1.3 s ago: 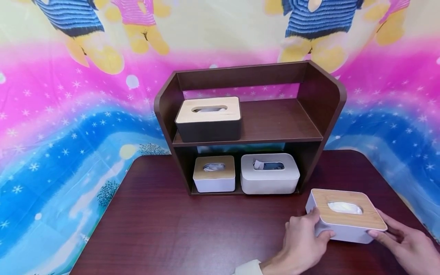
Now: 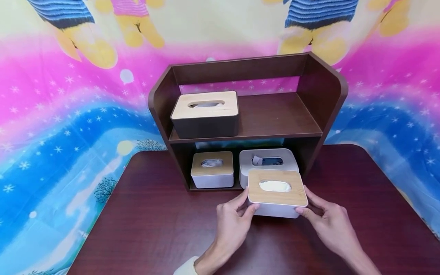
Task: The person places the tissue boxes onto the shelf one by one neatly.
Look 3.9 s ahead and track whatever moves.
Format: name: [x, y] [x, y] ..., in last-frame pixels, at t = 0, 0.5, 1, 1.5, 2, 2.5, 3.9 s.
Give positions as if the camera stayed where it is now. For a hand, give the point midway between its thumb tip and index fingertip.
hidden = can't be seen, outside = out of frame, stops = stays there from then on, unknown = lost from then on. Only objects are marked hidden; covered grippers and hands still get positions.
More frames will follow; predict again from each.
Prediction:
white rectangular tissue box with bamboo lid: [276, 192] [266, 186] [268, 179] [274, 166] [280, 153] [288, 137] [285, 105]
left hand: [257, 195] [245, 190] [245, 186] [249, 172] [253, 157] [258, 139] [260, 102]
right hand: [301, 196] [292, 191] [297, 185] [308, 172] [317, 158] [327, 139] [319, 96]

